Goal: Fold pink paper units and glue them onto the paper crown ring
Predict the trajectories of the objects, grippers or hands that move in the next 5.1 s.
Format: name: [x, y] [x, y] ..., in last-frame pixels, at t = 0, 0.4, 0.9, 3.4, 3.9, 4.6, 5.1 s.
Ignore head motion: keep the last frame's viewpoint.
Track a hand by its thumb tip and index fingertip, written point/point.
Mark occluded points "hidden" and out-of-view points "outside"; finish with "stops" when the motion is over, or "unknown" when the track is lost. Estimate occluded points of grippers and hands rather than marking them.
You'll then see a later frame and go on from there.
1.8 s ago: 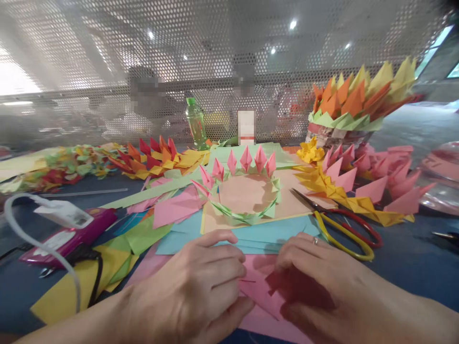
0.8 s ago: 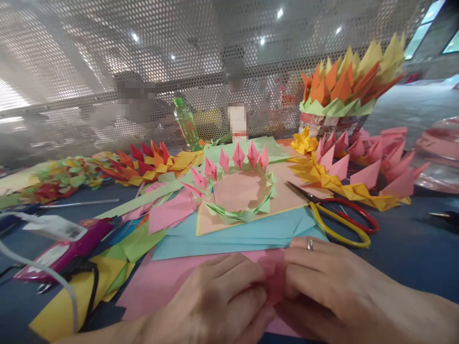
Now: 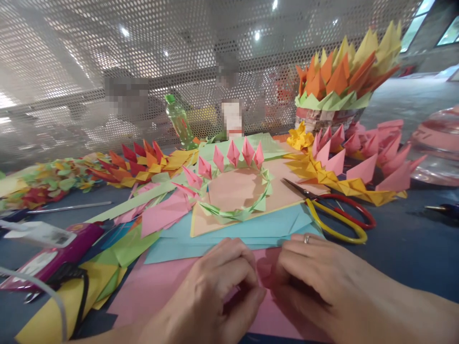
pink folded paper unit: [266, 274] [266, 275] [267, 275] [264, 287] [275, 271] [266, 272] [266, 272]
left hand: [252, 283]/[253, 309] [248, 281]/[252, 299] [269, 281]/[263, 290] unknown
right hand: [281, 284]/[281, 297] [280, 282]/[287, 297] [289, 280]/[288, 287] [288, 288]/[276, 311] [282, 278]/[284, 298] [274, 282]/[278, 290] [282, 270]/[289, 286]

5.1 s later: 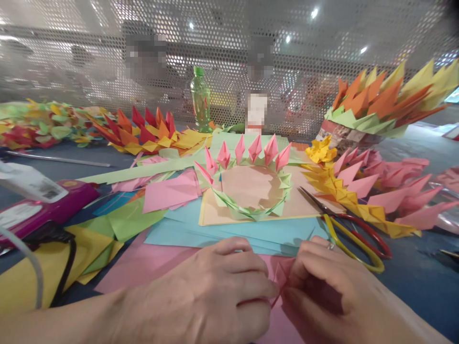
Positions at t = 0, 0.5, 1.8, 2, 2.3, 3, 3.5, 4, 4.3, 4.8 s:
left hand: [268, 335]/[270, 329] [282, 318]/[278, 309] [284, 314]/[274, 315] outside/[280, 326] outside/[283, 312] [278, 300]/[278, 309] [277, 307]/[280, 310] outside/[285, 322] outside/[285, 327] [271, 327]/[283, 312]

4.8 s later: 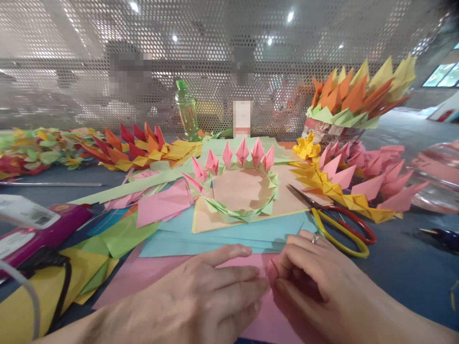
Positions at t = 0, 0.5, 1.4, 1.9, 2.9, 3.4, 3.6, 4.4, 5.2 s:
pink folded paper unit: [273, 274] [270, 273] [283, 276] [277, 280] [249, 188] [249, 204] [248, 207] [241, 223] [246, 219]
left hand: [256, 319]/[272, 305] [258, 317]/[275, 317] [255, 309]/[289, 317] [266, 324]/[285, 313] [258, 205]/[252, 216] [256, 212]/[250, 224] [253, 203]/[249, 212] [243, 195]/[245, 200] [250, 207]/[249, 209]
right hand: [285, 273]/[290, 288] [283, 278]/[287, 282] [297, 249]/[285, 251] [285, 282]/[296, 275] unknown

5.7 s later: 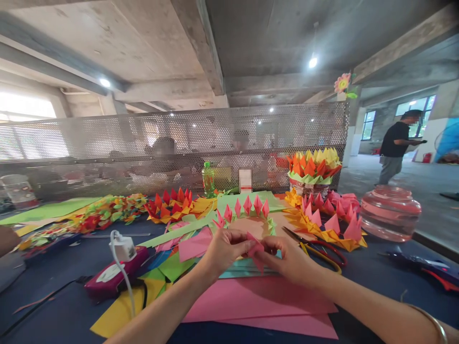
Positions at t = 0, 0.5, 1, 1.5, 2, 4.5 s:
pink folded paper unit: [255, 247] [257, 242] [263, 258] [265, 259] [258, 242] [243, 236]
dark blue hot glue gun: [428, 267] [428, 267] [428, 267] [428, 267] [428, 267] [284, 216]
left hand: [258, 241]/[257, 247] [266, 253]/[261, 263] [272, 266]/[262, 276] [271, 271]/[262, 278] [264, 250]/[260, 260] [242, 223]/[241, 227]
right hand: [252, 251]/[261, 263] [258, 242]/[263, 250] [257, 243]/[266, 254] [262, 236]/[272, 250] [258, 243]/[272, 261] [277, 232]/[286, 247]

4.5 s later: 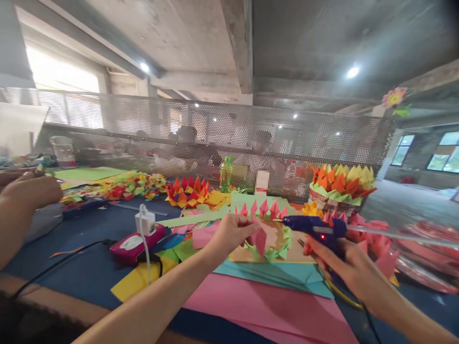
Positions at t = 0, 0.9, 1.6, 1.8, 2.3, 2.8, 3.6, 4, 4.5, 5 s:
pink folded paper unit: [260, 239] [263, 238] [263, 239] [263, 239] [263, 239] [263, 239] [260, 231] [258, 230] [257, 227] [256, 227]
dark blue hot glue gun: [321, 229] [308, 268] [311, 266] [311, 267] stops
left hand: [261, 225]/[258, 229] [263, 223]/[260, 233] [264, 224]/[260, 238] [264, 224]/[260, 238] [264, 225]/[260, 239] [263, 223]/[260, 237] [261, 219]/[259, 231] [259, 216]/[258, 226] [256, 213]/[255, 225] [257, 211]/[256, 223]
right hand: [303, 244]/[308, 262] [295, 274]/[299, 281] [297, 274]/[296, 263] [297, 275]/[297, 262] [298, 278]/[300, 268] [298, 277]/[298, 266] [298, 275]/[298, 267] [298, 277]/[299, 265] [298, 275]/[300, 278] [297, 275]/[301, 282]

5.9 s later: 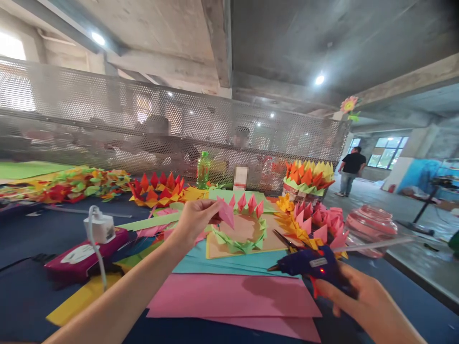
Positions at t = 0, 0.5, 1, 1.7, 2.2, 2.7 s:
pink folded paper unit: [227, 213] [227, 217] [235, 227] [243, 234] [252, 224] [252, 223]
green paper crown ring with pink points: [240, 226] [240, 226] [240, 226] [240, 226] [235, 228] [253, 241]
dark blue hot glue gun: [316, 267] hidden hidden [374, 278] stops
left hand: [223, 201]/[224, 208] [225, 203]/[225, 206] [236, 212]/[235, 216] [232, 214]/[231, 212] [216, 226]/[217, 219] [236, 260]/[233, 269]

